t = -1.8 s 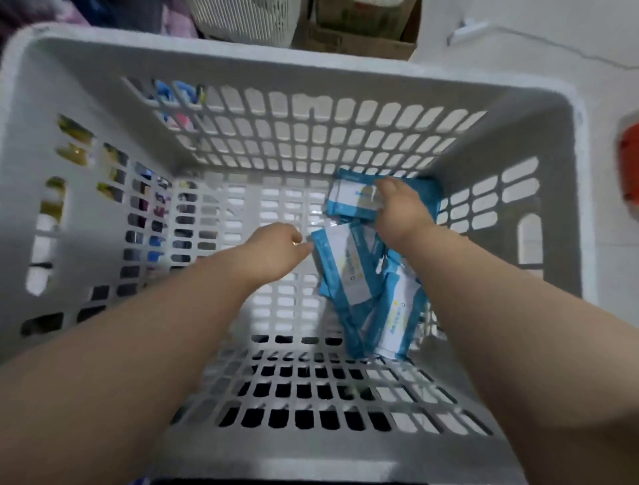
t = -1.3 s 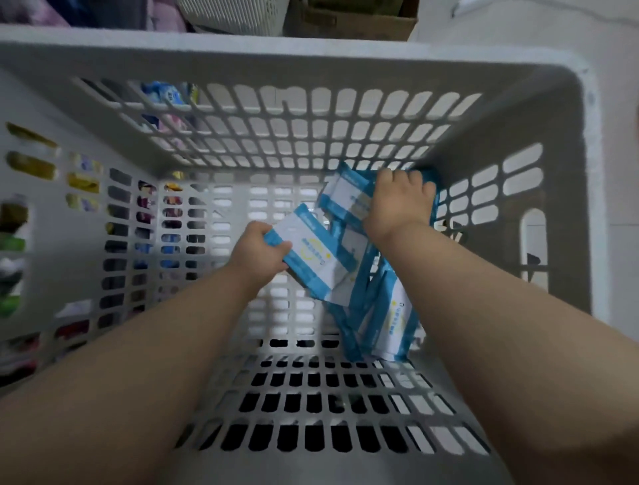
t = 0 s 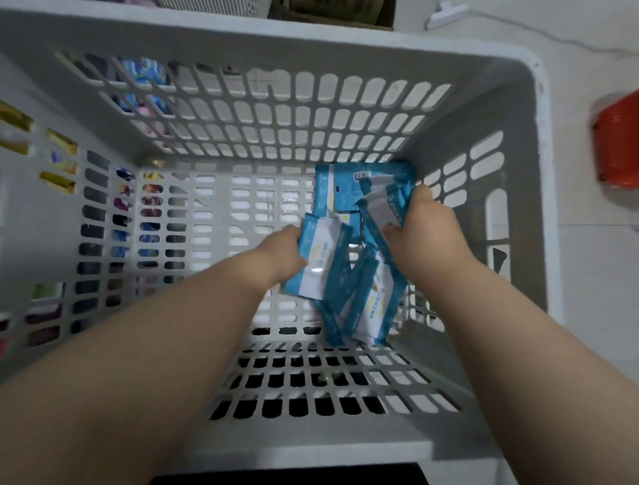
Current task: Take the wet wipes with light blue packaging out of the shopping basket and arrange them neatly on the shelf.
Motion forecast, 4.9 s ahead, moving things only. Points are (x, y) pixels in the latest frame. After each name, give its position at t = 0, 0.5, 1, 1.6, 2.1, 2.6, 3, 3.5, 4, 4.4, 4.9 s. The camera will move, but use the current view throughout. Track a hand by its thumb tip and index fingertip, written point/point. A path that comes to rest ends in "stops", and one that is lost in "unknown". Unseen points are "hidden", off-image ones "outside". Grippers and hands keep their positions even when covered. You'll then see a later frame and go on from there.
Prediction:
light blue wet wipe packs: (318, 256) (292, 250) (292, 250) (274, 269) (269, 263) (134, 220) hidden hidden hidden hidden hidden
light blue wet wipe packs: (382, 208) (388, 195) (377, 167) (353, 198) (345, 213) (316, 223) hidden hidden hidden hidden hidden
left hand: (305, 258)/(298, 240) (364, 282)/(348, 280) (367, 285)/(361, 268) (247, 263)/(271, 269) (256, 244)/(298, 233) (147, 216)/(92, 193) unknown
right hand: (395, 221)/(406, 208) (406, 212)/(412, 189) (395, 189)/(401, 167) (362, 212)/(369, 181) (350, 219)/(362, 204) (306, 205)/(311, 180) unknown

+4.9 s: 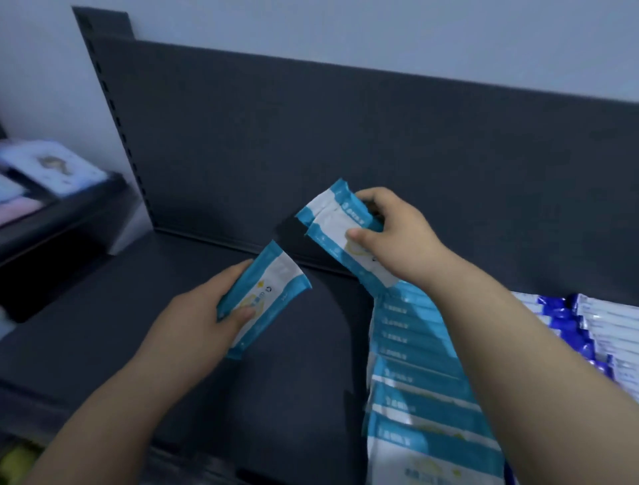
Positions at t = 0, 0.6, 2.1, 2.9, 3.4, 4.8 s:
light blue wet wipe packs: (265, 297) (265, 259) (325, 293) (316, 288) (332, 296) (315, 292)
light blue wet wipe packs: (346, 235) (326, 255) (319, 243) (328, 245) (334, 253) (335, 254)
left hand: (256, 308)/(267, 257) (262, 260)/(276, 218) (313, 298)/(340, 266) (306, 271)/(297, 259) (316, 274)/(305, 239) (298, 309)/(297, 269)
right hand: (349, 227)/(347, 197) (332, 271)/(332, 243) (325, 242)/(322, 233) (357, 260)/(335, 243) (371, 263)/(350, 242) (312, 305)/(318, 262)

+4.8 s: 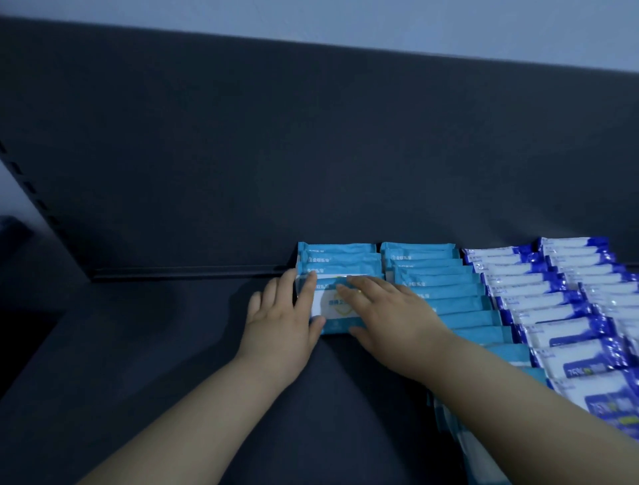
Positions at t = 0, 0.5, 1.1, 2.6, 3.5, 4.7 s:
left hand: (318, 325)/(303, 283) (394, 390)/(368, 352) outside unknown
right hand: (344, 320)/(333, 272) (422, 392)/(406, 330) outside unknown

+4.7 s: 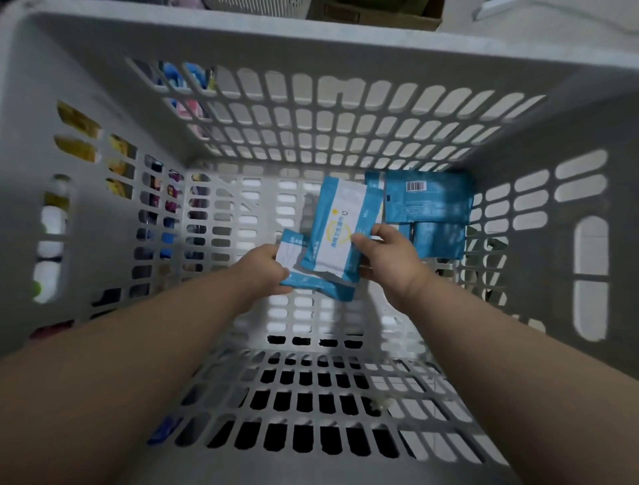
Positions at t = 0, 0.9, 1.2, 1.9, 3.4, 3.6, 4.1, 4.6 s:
light blue wet wipe packs: (318, 265) (329, 266) (327, 284) (310, 294) (287, 279) (281, 266) (282, 261) (281, 231)
light blue wet wipe packs: (374, 188) (374, 188) (374, 188) (356, 218) (362, 228) (368, 227) (358, 227) (353, 220)
light blue wipe pack with barcode: (427, 196) (427, 196) (413, 202) (439, 215) stops
left hand: (287, 271)/(294, 262) (323, 272)/(317, 215) (314, 283)/(342, 232) (292, 292)/(306, 265) (270, 290)/(276, 257) (266, 279)/(269, 244) (264, 267)/(269, 234) (264, 242)/(257, 212)
right hand: (353, 235)/(352, 236) (404, 226)/(396, 210) (420, 230)/(412, 187) (361, 232)/(375, 197) (366, 234)/(368, 255) (364, 237)/(350, 262) (352, 227)/(391, 192) (351, 196)/(368, 187)

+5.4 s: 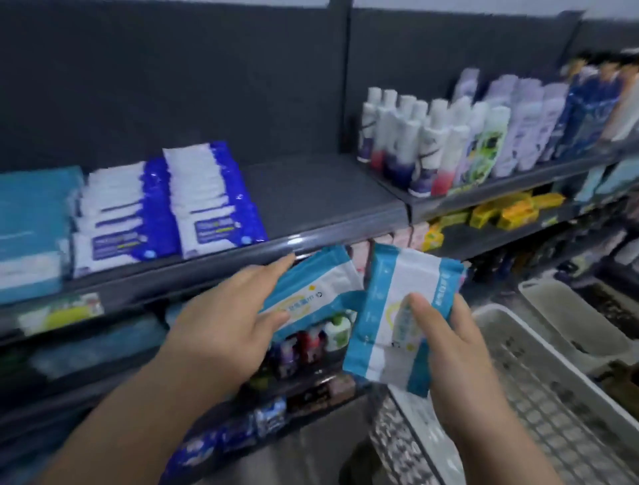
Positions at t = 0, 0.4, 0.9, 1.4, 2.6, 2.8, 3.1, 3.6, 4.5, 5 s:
light blue wet wipe packs: (312, 291) outside outside outside outside outside outside outside outside outside
light blue wet wipe packs: (404, 318) (35, 293) outside outside outside outside outside outside outside outside
left hand: (294, 301)/(297, 240) outside outside outside outside outside outside outside outside outside
right hand: (416, 291)/(413, 281) (38, 265)/(39, 252) outside outside outside outside outside outside outside outside

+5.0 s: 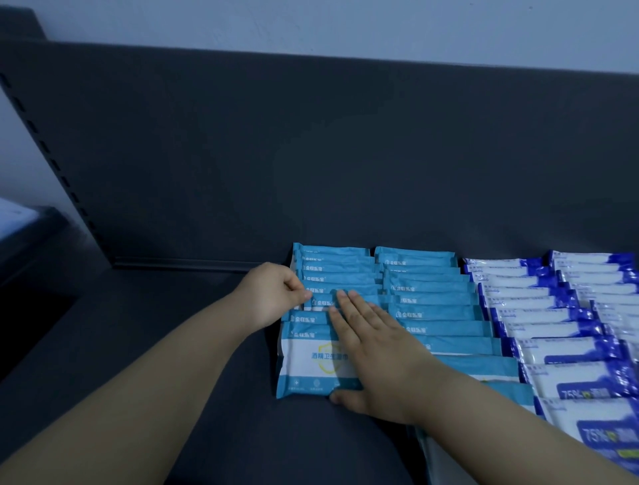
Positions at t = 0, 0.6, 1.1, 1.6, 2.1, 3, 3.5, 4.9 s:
left hand: (311, 291)/(305, 297) (291, 279)/(292, 288) (290, 303)/(277, 318) (291, 314)/(290, 317) (292, 294)/(294, 299) (287, 315)/(295, 316) (322, 410)/(311, 408) unknown
right hand: (324, 384)/(330, 293) (333, 384)/(297, 330) (357, 443)/(339, 361) (343, 430)/(330, 360) (337, 419)/(324, 354) (347, 447)/(328, 375) (397, 404)/(385, 344) unknown

